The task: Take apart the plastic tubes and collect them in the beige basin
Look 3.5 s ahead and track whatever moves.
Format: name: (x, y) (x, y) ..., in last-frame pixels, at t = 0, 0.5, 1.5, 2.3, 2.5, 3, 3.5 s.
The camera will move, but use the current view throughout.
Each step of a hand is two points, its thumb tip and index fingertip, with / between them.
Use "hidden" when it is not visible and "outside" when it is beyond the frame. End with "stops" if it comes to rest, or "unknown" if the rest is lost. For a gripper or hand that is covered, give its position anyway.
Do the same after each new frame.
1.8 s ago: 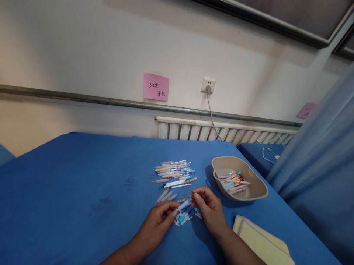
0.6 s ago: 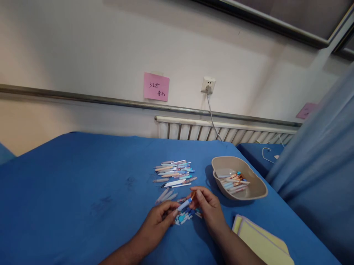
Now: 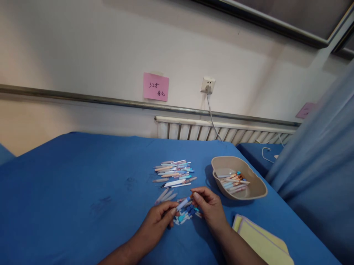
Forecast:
small red-orange pen cap: (192, 197) (193, 196) (194, 194) (201, 187) hidden hidden hidden
left hand: (179, 210)/(182, 211) (180, 211)/(182, 215) (181, 211)/(182, 210) (191, 207)/(191, 206) (190, 209)/(191, 206) (186, 209)/(187, 206) (185, 209)/(185, 209)
right hand: (194, 195)/(192, 192) (192, 197)/(189, 196) (201, 190)/(194, 189) (213, 181)/(203, 182) (203, 187)/(200, 188) (198, 190)/(198, 189) (198, 191)/(197, 187)

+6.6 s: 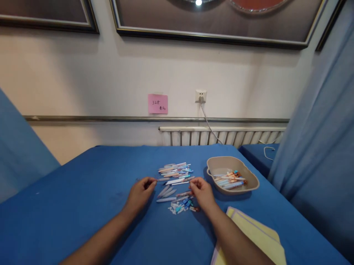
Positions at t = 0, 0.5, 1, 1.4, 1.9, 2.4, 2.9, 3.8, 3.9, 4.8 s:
white pen refill with dark blue tip: (180, 183) (180, 183) (180, 183) (184, 183) (187, 194) (197, 184) (192, 187) (188, 189) (188, 190) hidden
left hand: (158, 182)/(158, 183) (157, 193)/(159, 193) (173, 184)/(173, 186) (176, 183)/(178, 184) (177, 204)/(179, 203) (161, 195)/(164, 197) (169, 202)/(169, 204) (168, 198)/(171, 198) (168, 198)/(171, 197) (172, 203)/(173, 197)
right hand: (189, 182)/(190, 184) (195, 188)/(195, 187) (194, 188)/(193, 189) (192, 187)/(192, 188) (182, 195)/(184, 196) (196, 181)/(196, 184) (192, 183)/(190, 187) (188, 186)/(189, 189) (186, 188)/(188, 190) (179, 196)/(176, 197)

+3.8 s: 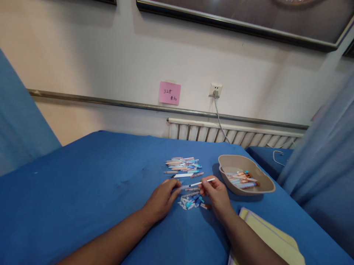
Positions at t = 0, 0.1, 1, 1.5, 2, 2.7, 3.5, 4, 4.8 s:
light blue pen barrel: (181, 188) (181, 188) (182, 192) (191, 199) (169, 176) (168, 176) (173, 180) stops
left hand: (180, 190)/(182, 190) (181, 189)/(183, 189) (185, 195)/(185, 189) (194, 207)/(194, 209) (169, 179)/(173, 177) (171, 179)/(170, 181) (183, 184)/(181, 187) stops
right hand: (203, 179)/(202, 183) (201, 181)/(201, 184) (194, 188)/(188, 189) (195, 188)/(194, 195) (212, 175)/(211, 180) (204, 179)/(200, 182) (206, 177)/(201, 180) (205, 178)/(201, 181) (201, 180)/(198, 183)

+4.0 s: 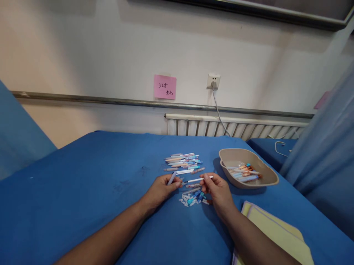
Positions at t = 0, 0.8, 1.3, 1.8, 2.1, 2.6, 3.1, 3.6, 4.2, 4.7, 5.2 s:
light blue pen barrel: (172, 178) (173, 179) (173, 180) (176, 180) (177, 181) (180, 185) (188, 192) (185, 182) (175, 184) (174, 184) (172, 184)
white pen refill with dark blue tip: (198, 180) (196, 181) (195, 181) (200, 177) (200, 177) (198, 180) (194, 177) (190, 173) (181, 169) (180, 169) (177, 170)
left hand: (184, 183)/(181, 185) (184, 184)/(182, 186) (185, 184)/(184, 182) (183, 182)/(186, 184) (183, 184)/(186, 186) (185, 188)/(189, 186) (192, 195)/(190, 205) (187, 185)/(191, 188) (182, 178)/(181, 181) (180, 176)/(181, 179) (177, 175)/(179, 178)
right hand: (205, 174)/(201, 178) (201, 176)/(198, 180) (203, 177)/(200, 179) (208, 173)/(205, 175) (208, 173)/(204, 176) (205, 175)/(200, 178) (195, 185)/(186, 186) (210, 172)/(204, 178) (206, 185)/(203, 183) (195, 191)/(192, 190) (198, 189)/(197, 187)

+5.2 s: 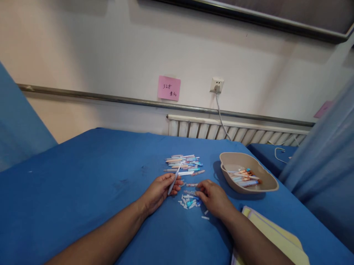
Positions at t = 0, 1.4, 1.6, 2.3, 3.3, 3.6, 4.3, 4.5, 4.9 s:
light blue pen barrel: (173, 185) (168, 181) (168, 181) (168, 182) (168, 183) (168, 183) (167, 182) (176, 178) (183, 181)
white pen refill with dark blue tip: (178, 171) (173, 165) (174, 165) (174, 166) (175, 167) (175, 168) (175, 169) (182, 170) (189, 177)
pen top with teal end: (199, 172) hidden (195, 174) (194, 176) (190, 181) (187, 179) (193, 170) (198, 174) (200, 177)
left hand: (178, 176)/(180, 179) (172, 174)/(174, 174) (172, 174)/(174, 174) (173, 174)/(174, 175) (174, 175)/(174, 177) (175, 174)/(175, 176) (173, 175)/(174, 177) (177, 180)/(177, 183) (183, 185)/(181, 186)
right hand: (198, 191)/(197, 189) (198, 173)/(194, 169) (197, 174)/(195, 172) (197, 179)/(198, 177) (190, 184)/(188, 181) (193, 181)/(192, 178) (198, 173)/(195, 176) (203, 174)/(202, 181) (205, 176)/(203, 181)

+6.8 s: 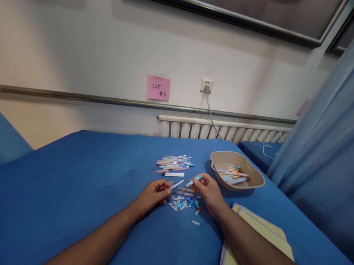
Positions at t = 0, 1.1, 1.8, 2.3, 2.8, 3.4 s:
light blue pen barrel: (174, 186) (179, 194) (179, 195) (179, 194) (172, 192) (172, 199)
pen top with teal end: (194, 182) (190, 189) (190, 195) (192, 193) (191, 192) (189, 196)
left hand: (174, 191)/(172, 191) (178, 198)/(178, 199) (177, 191)/(178, 193) (177, 190)/(174, 195) (177, 195)/(175, 190) (182, 201)/(183, 200)
right hand: (194, 179)/(195, 181) (186, 193)/(190, 189) (185, 198)/(184, 197) (185, 194)/(184, 195) (186, 193)/(185, 195) (185, 198)/(182, 196)

